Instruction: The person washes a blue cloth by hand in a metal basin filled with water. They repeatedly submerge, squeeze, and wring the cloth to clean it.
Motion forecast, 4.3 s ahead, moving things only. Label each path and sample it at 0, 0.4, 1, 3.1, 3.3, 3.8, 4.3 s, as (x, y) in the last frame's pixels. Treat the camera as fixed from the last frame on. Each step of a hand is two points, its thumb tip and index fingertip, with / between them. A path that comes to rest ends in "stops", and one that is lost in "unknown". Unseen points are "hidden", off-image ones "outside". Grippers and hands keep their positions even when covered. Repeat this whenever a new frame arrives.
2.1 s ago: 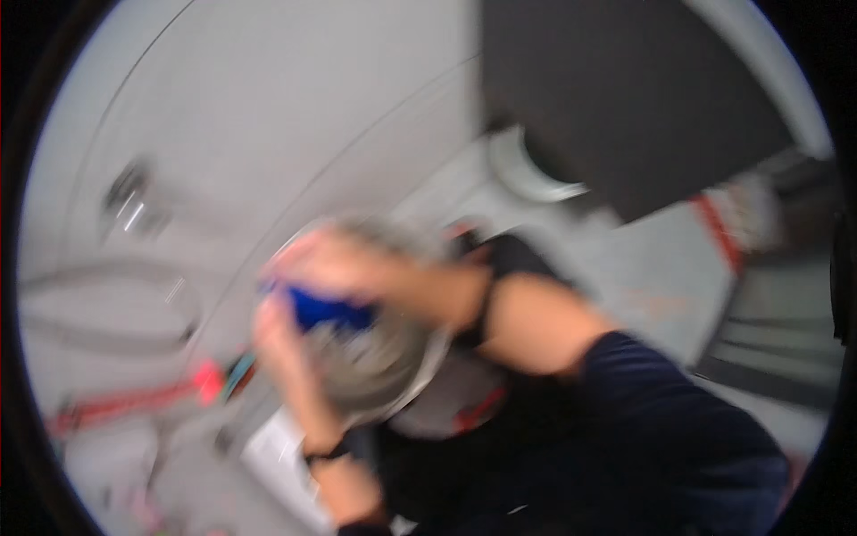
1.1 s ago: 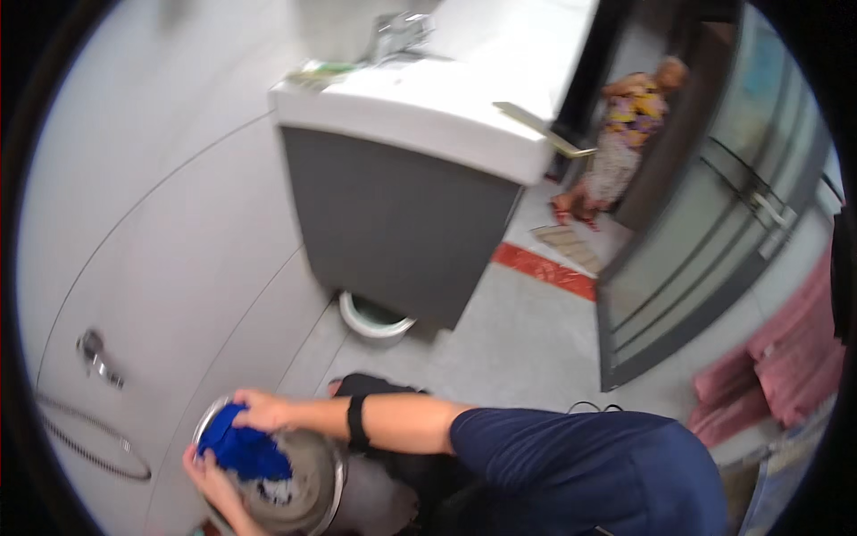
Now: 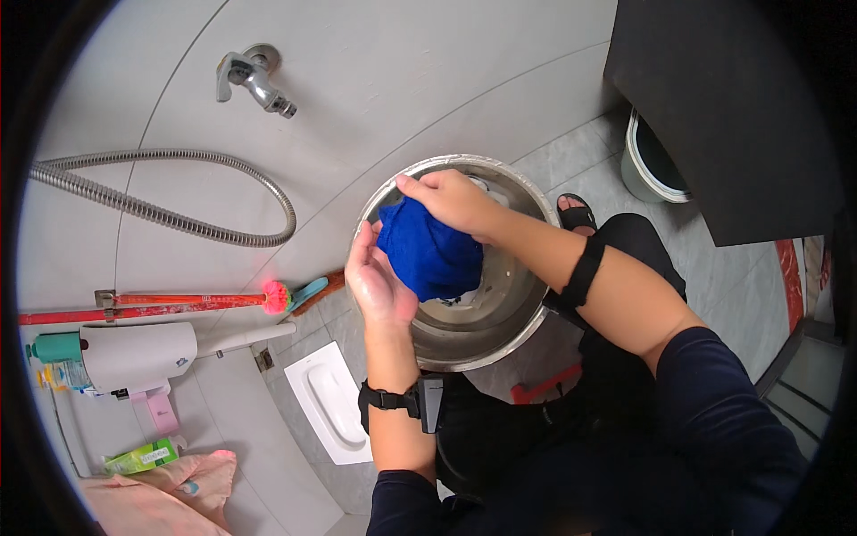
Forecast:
blue cloth: (430, 249) (438, 235) (449, 226) (440, 215) (434, 223) (459, 236) (417, 247)
left hand: (365, 226)/(391, 207) (364, 221)/(370, 206) (410, 206)/(430, 201) (408, 215)/(426, 215) (379, 210)/(411, 206) (399, 221)/(429, 211) (370, 221)/(403, 206)
right hand: (398, 185)/(413, 209) (432, 217)/(442, 203) (426, 195)/(419, 197) (411, 168)/(420, 171) (409, 181)/(425, 166) (394, 218)/(417, 227) (396, 186)/(417, 185)

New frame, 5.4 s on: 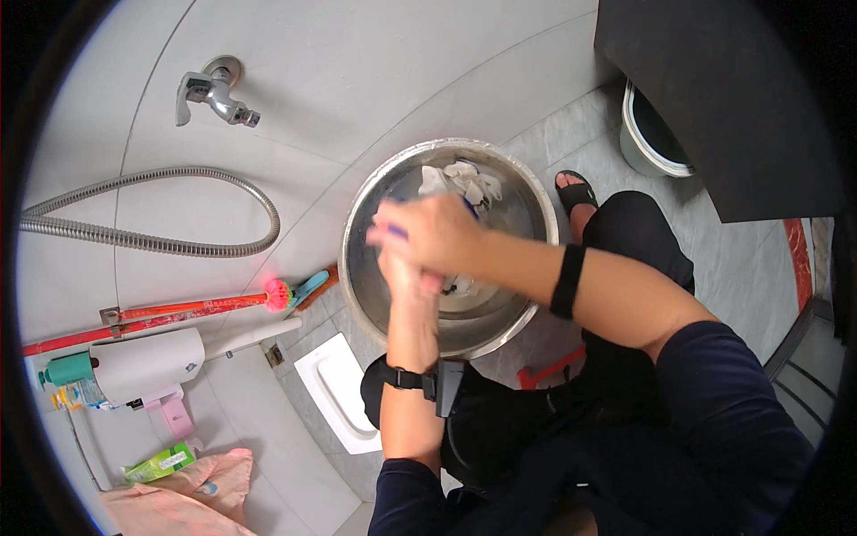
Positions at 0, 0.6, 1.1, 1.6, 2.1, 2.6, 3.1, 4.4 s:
blue cloth: (418, 230) (432, 217) (423, 216) (417, 237) (419, 247) (427, 233) (391, 252) (421, 246)
left hand: (366, 218)/(402, 209) (359, 227)/(388, 217) (378, 206)/(419, 201) (373, 216)/(406, 206) (374, 221)/(403, 206) (386, 210)/(422, 200) (343, 220)/(379, 205) (361, 212)/(407, 201)
right hand: (372, 234)/(387, 217) (362, 236)/(376, 222) (381, 171)/(389, 172) (373, 215)/(393, 210) (380, 210)/(392, 203) (382, 169)/(381, 164) (370, 226)/(387, 217) (370, 205)/(419, 209)

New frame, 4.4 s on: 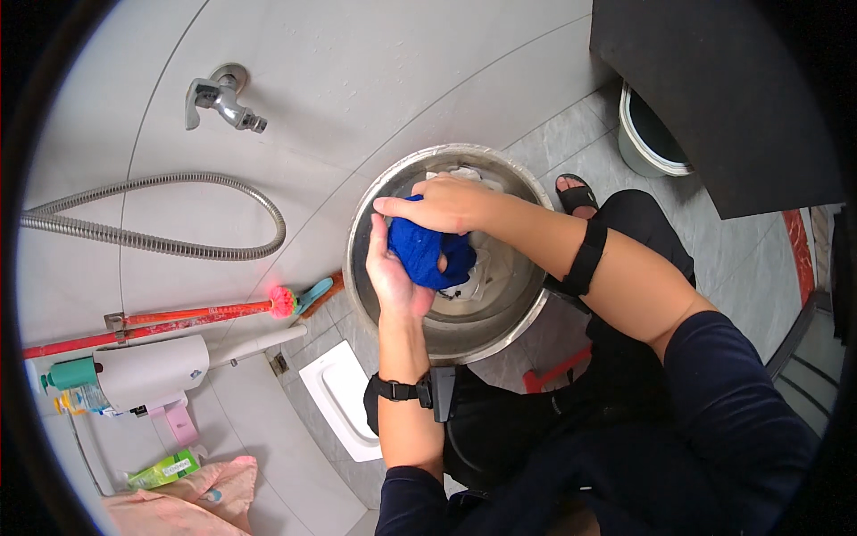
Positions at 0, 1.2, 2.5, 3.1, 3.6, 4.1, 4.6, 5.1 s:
blue cloth: (428, 249) (429, 234) (401, 238) (439, 221) (427, 217) (433, 230) stops
left hand: (369, 216)/(414, 205) (385, 213)/(399, 209) (337, 227)/(356, 241) (371, 225)/(395, 219) (404, 219)/(433, 218) (388, 211)/(433, 225) (381, 223)/(412, 222) (382, 225)/(406, 224)
right hand: (378, 209)/(425, 213) (378, 307)/(394, 287) (377, 281)/(390, 259) (382, 240)/(396, 232) (389, 187)/(412, 183) (396, 311)/(405, 295) (391, 269)/(408, 263) (383, 265)/(400, 254)

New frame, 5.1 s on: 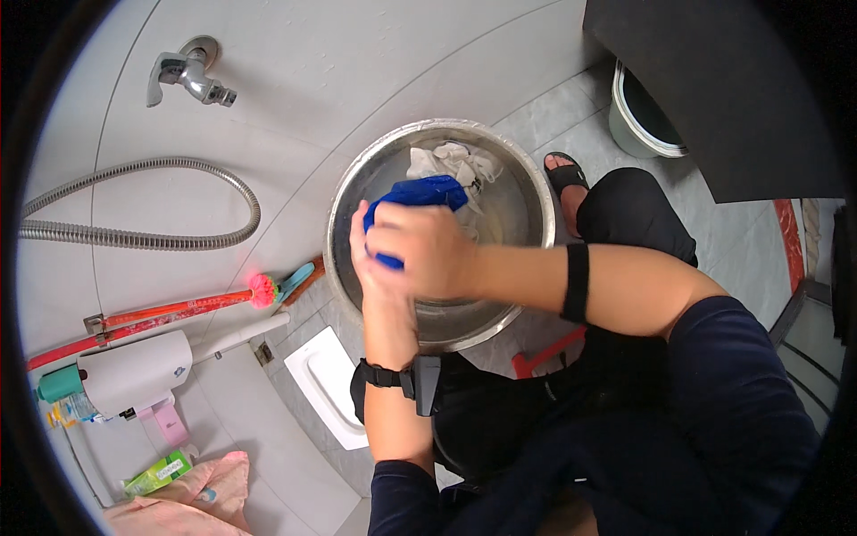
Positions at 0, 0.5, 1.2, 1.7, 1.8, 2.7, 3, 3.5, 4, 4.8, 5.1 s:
blue cloth: (412, 205) (404, 222) (414, 204) (395, 223) (406, 225) (441, 249) (439, 231) (437, 225) (418, 202) (413, 229) (425, 224)
left hand: (363, 203)/(389, 201) (372, 203)/(396, 194) (356, 201)/(383, 192) (349, 199)/(370, 189) (336, 200)/(364, 188) (388, 193)/(420, 184) (367, 210)/(399, 196) (387, 191)/(426, 182) (362, 201)/(394, 182) (351, 213)/(381, 192) (370, 208)/(399, 191)
right hand: (365, 246)/(383, 233) (370, 179)/(390, 170) (358, 257)/(369, 242) (370, 194)/(395, 197) (370, 175)/(397, 193) (373, 210)/(398, 203) (364, 217)/(391, 218) (394, 163)/(395, 149) (378, 245)/(388, 233) (379, 166)/(399, 197) (379, 173)/(399, 181)

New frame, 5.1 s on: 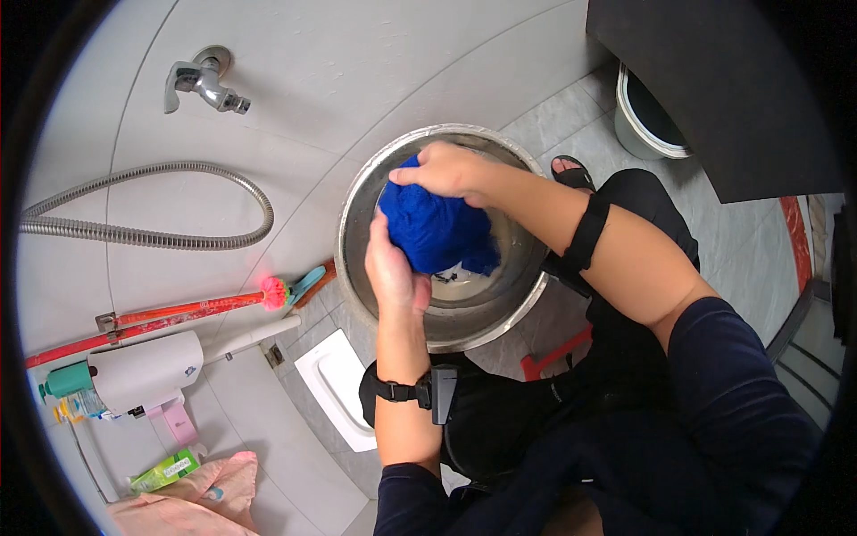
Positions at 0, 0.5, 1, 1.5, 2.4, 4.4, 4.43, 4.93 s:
blue cloth: (435, 225) (413, 195) (414, 207) (445, 236) (449, 254) (426, 221) (417, 213) (434, 230)
left hand: (381, 209)/(409, 193) (383, 200)/(425, 183) (380, 211)/(415, 196) (395, 206)/(422, 188) (393, 210)/(424, 195) (376, 211)/(404, 193) (373, 214)/(400, 195) (370, 208)/(405, 184)
right hand: (390, 175)/(410, 183) (409, 229)/(424, 203) (386, 227)/(414, 232) (396, 178)/(414, 192) (385, 204)/(411, 207) (369, 241)/(399, 237) (365, 254)/(394, 247) (387, 158)/(425, 172)

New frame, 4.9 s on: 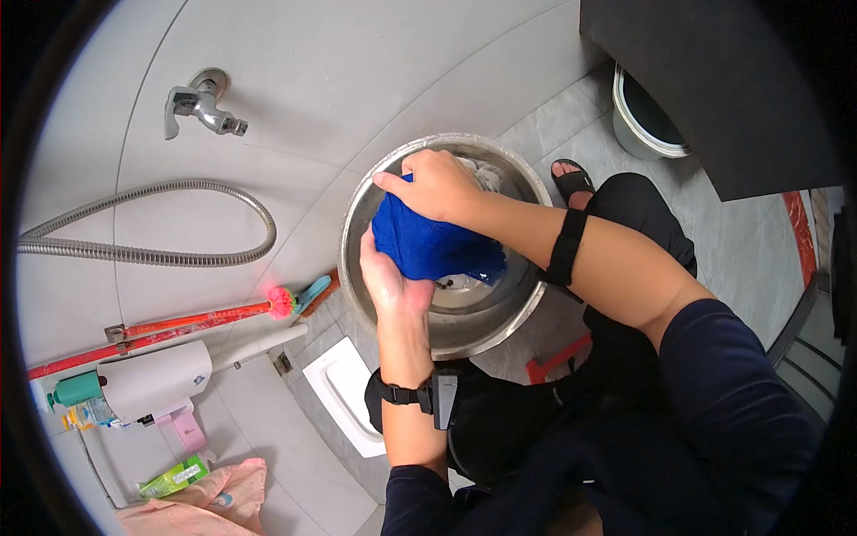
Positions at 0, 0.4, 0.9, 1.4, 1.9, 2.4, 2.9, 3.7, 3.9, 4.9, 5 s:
blue cloth: (430, 241) (426, 256) (436, 262) (412, 243) (408, 234) (414, 222) (406, 242) (427, 256) (406, 255) (409, 244) (431, 251)
left hand: (366, 222)/(400, 197) (364, 210)/(401, 202) (386, 206)/(417, 192) (336, 225)/(371, 201) (329, 222)/(366, 200) (358, 213)/(370, 199) (348, 212)/(380, 205) (377, 215)/(402, 204) (361, 221)/(390, 215) (364, 217)/(394, 208) (379, 215)/(401, 206)
right hand: (380, 173)/(418, 184) (372, 227)/(393, 219) (376, 216)/(393, 209) (380, 217)/(391, 194) (387, 191)/(393, 186) (386, 160)/(392, 161) (377, 201)/(396, 199) (374, 202)/(396, 201) (371, 232)/(394, 231) (368, 288)/(395, 266) (368, 194)/(403, 195)

